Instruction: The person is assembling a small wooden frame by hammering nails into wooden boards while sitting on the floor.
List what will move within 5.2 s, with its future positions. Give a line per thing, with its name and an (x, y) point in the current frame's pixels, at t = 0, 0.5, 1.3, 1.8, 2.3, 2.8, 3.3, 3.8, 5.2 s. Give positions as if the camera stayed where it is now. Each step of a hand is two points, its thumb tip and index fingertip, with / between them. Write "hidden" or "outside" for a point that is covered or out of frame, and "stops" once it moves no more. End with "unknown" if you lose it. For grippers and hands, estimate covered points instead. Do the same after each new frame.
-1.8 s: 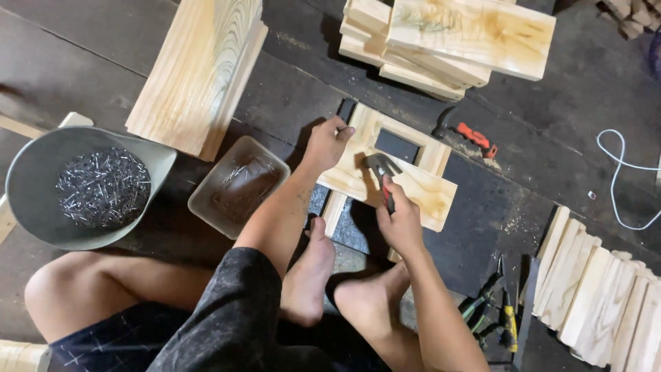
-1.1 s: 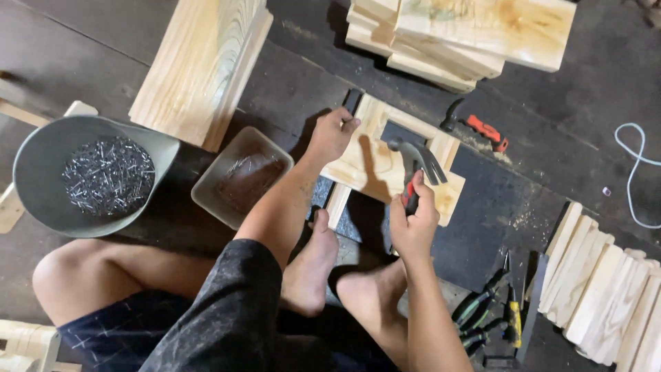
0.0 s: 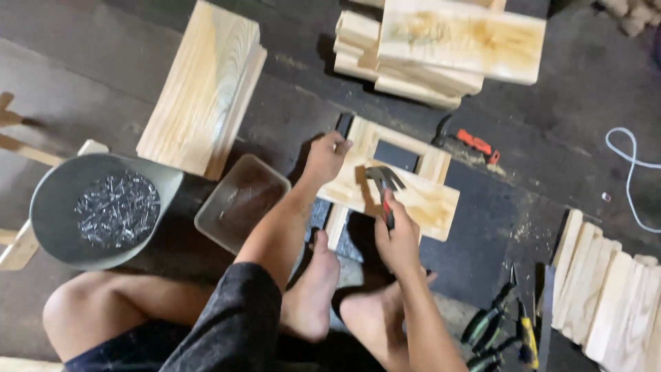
claw hammer with red and black handle: (386, 197) (380, 199) (396, 210) (374, 202) (389, 210) (391, 209) (386, 209) (390, 208) (472, 253)
left hand: (350, 145)/(344, 148) (347, 148)/(341, 151) (343, 161)/(328, 143) stops
right hand: (378, 218)/(384, 198) (377, 222)/(377, 200) (387, 231)/(401, 205) (367, 226)/(375, 204) (373, 230)/(384, 214) (377, 227)/(389, 217) (372, 230)/(381, 213) (377, 229)/(388, 213) (457, 269)/(479, 258)

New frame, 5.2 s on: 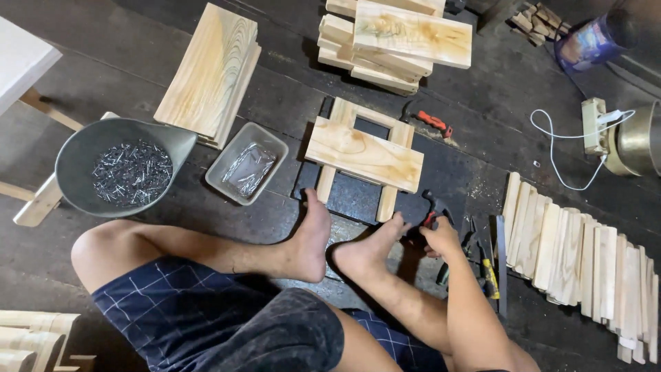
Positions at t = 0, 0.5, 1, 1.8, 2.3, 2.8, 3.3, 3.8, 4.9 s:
claw hammer with red and black handle: (431, 215) (431, 212) (426, 213) (428, 214) (427, 215) (429, 213) (419, 220) (414, 214) (442, 233)
right hand: (420, 228)/(437, 220) (417, 227)/(433, 222) (413, 227)/(428, 225) (417, 224)/(430, 223) (417, 222)/(439, 218) (416, 222)/(440, 220) (424, 219)/(434, 224) (397, 212)/(403, 207) (530, 255)/(569, 269)

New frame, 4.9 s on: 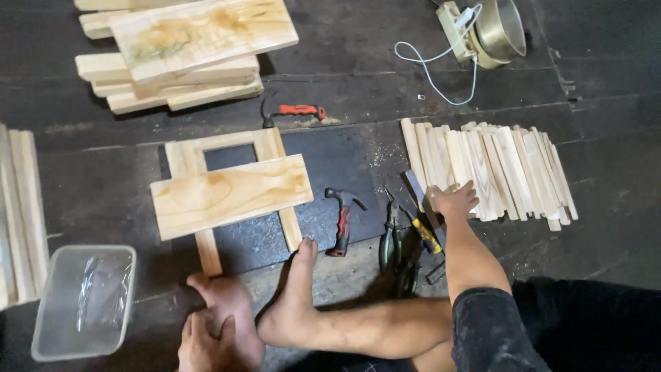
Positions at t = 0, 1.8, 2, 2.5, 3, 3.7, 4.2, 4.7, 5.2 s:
narrow wooden slat: hidden (457, 135) (422, 113) (339, 133) (259, 235) (269, 247) (264, 255) stops
narrow wooden slat: hidden (452, 133) (414, 115) (331, 158) (329, 184) stops
left hand: (231, 319)/(213, 318) (237, 319)/(222, 323) (234, 314)/(218, 312) (236, 316)/(222, 313) (237, 253)/(215, 247) (214, 275)/(201, 277) (219, 281)/(204, 281) (213, 282)/(202, 265) (204, 282)/(203, 268)
right hand: (434, 187)/(469, 181) (445, 170)/(458, 150) (423, 155)/(428, 136) (357, 164)/(361, 151) (289, 250)/(293, 224) (313, 241)/(314, 224) (311, 249)/(314, 231) (310, 242)/(314, 223) (310, 242)/(316, 222)

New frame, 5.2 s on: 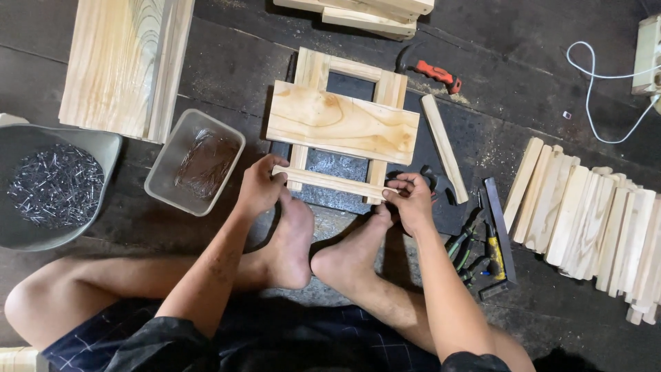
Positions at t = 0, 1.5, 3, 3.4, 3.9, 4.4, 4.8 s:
narrow wooden slat: (334, 183) (336, 170) (331, 172) (328, 173) stops
left hand: (285, 179)/(288, 167) (217, 167)/(213, 152) (290, 166)/(283, 154) (285, 168)/(280, 158) (278, 168)/(276, 159) stops
right hand: (385, 194)/(400, 178) (414, 195)/(438, 184) (376, 181)/(386, 168) stops

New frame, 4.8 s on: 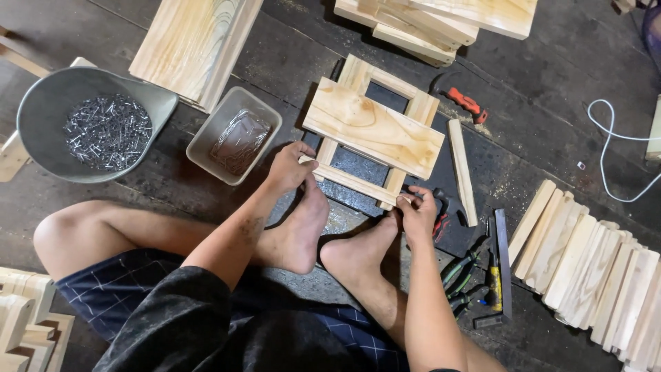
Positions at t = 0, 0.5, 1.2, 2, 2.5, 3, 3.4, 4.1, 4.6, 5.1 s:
claw hammer with red and black handle: (441, 217) (441, 217) (441, 217) (439, 215) (445, 217) (445, 220) (448, 221) (451, 222) (451, 229) (435, 227)
left hand: (315, 164)/(314, 155) (315, 164)/(313, 156) (317, 163)/(314, 156) (257, 149)/(256, 133) (133, 138)/(123, 145) (119, 130)/(117, 134) (274, 144)/(272, 138) (409, 193)/(417, 190) (401, 196)/(403, 191) (398, 197)/(401, 187)
right hand: (400, 199)/(411, 189) (400, 199)/(411, 191) (398, 198)/(409, 191) (444, 208)/(455, 207) (432, 231)/(449, 231) (439, 233)/(450, 228) (446, 226)/(451, 229) (447, 227)/(456, 230) (450, 234)/(460, 233) (426, 238)/(448, 221)

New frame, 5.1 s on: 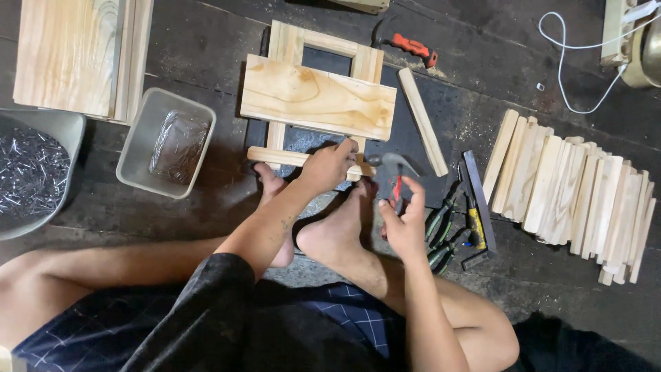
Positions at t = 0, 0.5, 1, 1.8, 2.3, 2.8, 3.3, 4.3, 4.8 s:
claw hammer with red and black handle: (396, 186) (377, 185) (371, 186) (375, 183) (373, 187) (381, 187) (380, 185) (387, 178) (376, 180)
left hand: (350, 164)/(352, 153) (345, 166)/(349, 154) (348, 167)/(347, 155) (345, 177)/(346, 151) (342, 178)/(345, 151) (341, 177)/(344, 150) (344, 176)/(343, 148) (184, 122)/(184, 112) (176, 141)/(178, 130)
right hand: (385, 202)/(404, 179) (369, 202)/(378, 176) (366, 202)/(369, 186) (375, 204)/(372, 181) (367, 203)/(370, 185) (371, 201)/(379, 194) (373, 203)/(380, 192) (380, 193)/(389, 173) (369, 195)/(380, 173)

